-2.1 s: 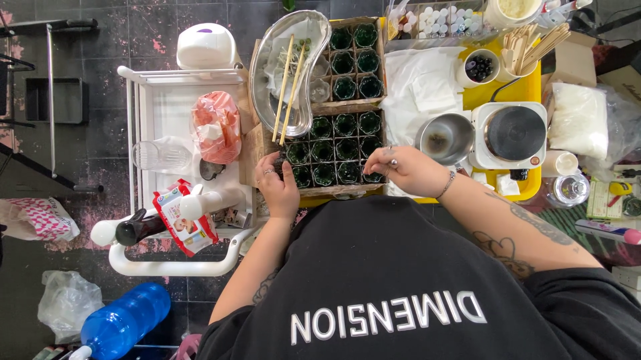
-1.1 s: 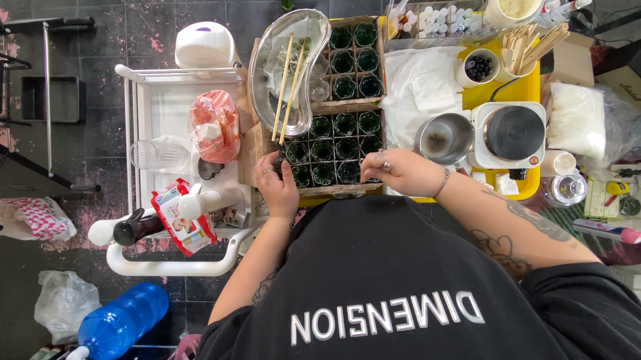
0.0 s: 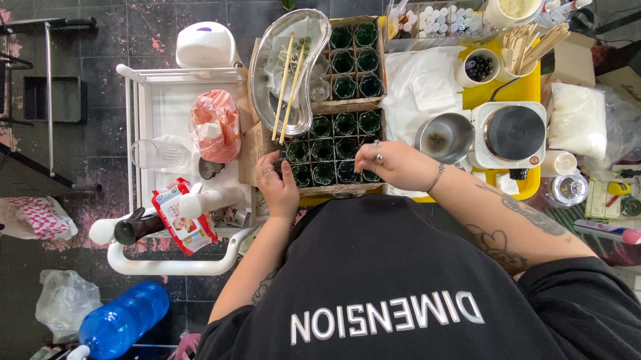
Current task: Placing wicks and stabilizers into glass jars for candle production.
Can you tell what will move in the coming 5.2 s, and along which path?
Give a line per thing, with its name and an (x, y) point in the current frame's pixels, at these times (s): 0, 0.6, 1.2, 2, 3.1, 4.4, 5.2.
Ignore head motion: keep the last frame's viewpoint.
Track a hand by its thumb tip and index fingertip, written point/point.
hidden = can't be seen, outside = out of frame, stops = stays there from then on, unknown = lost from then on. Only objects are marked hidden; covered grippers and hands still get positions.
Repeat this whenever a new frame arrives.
thin metal wick-pressing rod: (364, 172) (364, 172) (366, 170) (362, 166) (363, 169) (374, 169) (384, 154)
left hand: (285, 161)/(277, 153) (285, 162)/(277, 153) (286, 162)/(277, 154) (297, 168)/(271, 140) (308, 187)/(277, 140) (314, 188)/(275, 140) (315, 189)/(275, 142)
right hand: (361, 166)/(360, 166) (365, 167)/(361, 170) (367, 164)/(366, 165) (366, 163)/(362, 166) (371, 161)/(365, 164) (378, 168)/(374, 171) (396, 140)/(389, 147)

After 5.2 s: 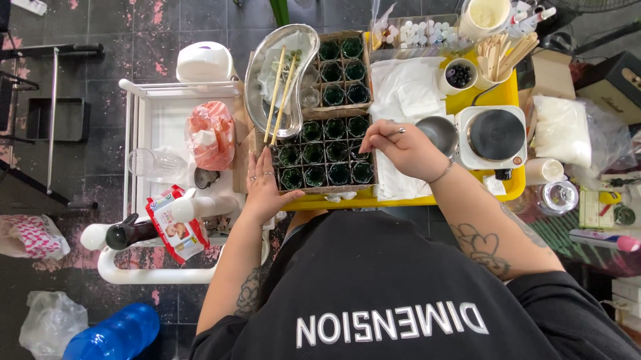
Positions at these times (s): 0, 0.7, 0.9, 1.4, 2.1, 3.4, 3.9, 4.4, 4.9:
thin metal wick-pressing rod: (361, 153) (351, 152) (349, 155) (347, 147) (343, 148) (338, 151) (349, 147) stops
right hand: (371, 139)/(365, 146) (349, 139)/(349, 145) (346, 145)/(347, 150) (346, 137)/(344, 141) (341, 139)/(339, 143) (344, 138)/(342, 145) (352, 135)/(351, 141) (346, 138)/(344, 143) (349, 131)/(348, 138)

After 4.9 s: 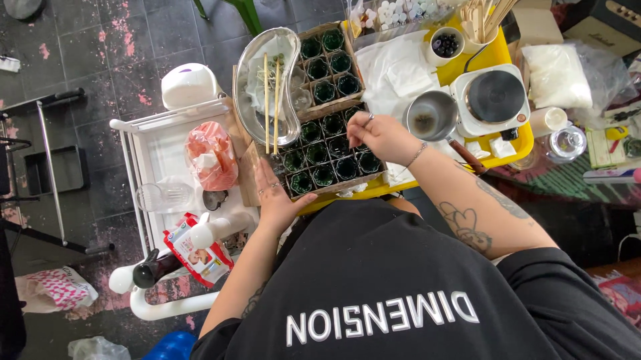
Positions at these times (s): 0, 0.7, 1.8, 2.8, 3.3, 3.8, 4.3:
thin metal wick-pressing rod: (354, 147) (352, 144) (348, 143) (339, 123) stops
right hand: (352, 129)/(352, 136) (352, 127)/(353, 136) (348, 130)/(348, 138) (337, 107)/(338, 114) (333, 114)/(333, 120) (336, 105)/(338, 112) (336, 112)/(336, 118)

